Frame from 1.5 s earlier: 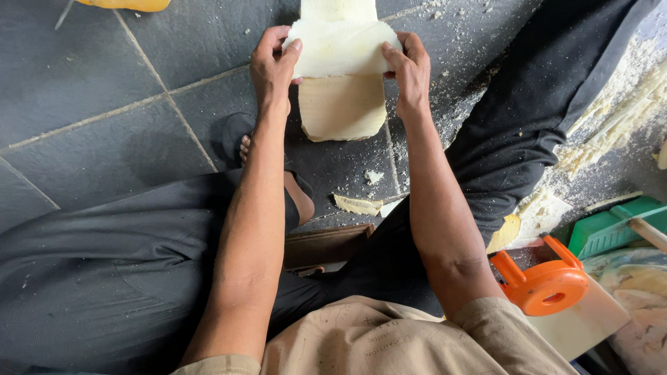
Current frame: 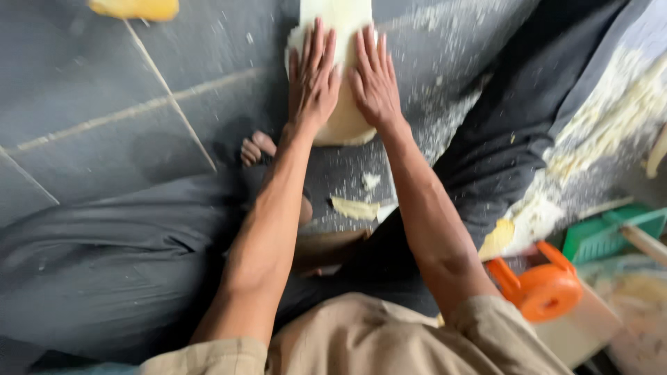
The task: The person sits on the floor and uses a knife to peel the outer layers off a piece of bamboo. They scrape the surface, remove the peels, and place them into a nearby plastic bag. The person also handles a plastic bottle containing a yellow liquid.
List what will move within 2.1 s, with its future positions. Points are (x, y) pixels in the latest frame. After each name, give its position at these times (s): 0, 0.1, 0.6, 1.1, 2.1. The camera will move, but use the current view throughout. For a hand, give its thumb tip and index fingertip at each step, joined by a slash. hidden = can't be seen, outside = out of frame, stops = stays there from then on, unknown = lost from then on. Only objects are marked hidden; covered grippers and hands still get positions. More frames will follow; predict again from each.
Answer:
thin white sole-shaped sheet: (337, 36) (337, 17) (384, 21) (547, 73) (338, 224)
cream and tan wedge-shaped block: (343, 104) (343, 104) (366, 125) (465, 241) (418, 236)
left hand: (339, 50)/(332, 8) (310, 28)/outside (319, 5)/(341, 24) (482, 195)/(481, 114) (301, 251)/(352, 192)
right hand: (350, 62)/(362, 16) (366, 62)/(389, 14) (457, 16)/(428, 32) (634, 60)/(556, 34) unknown

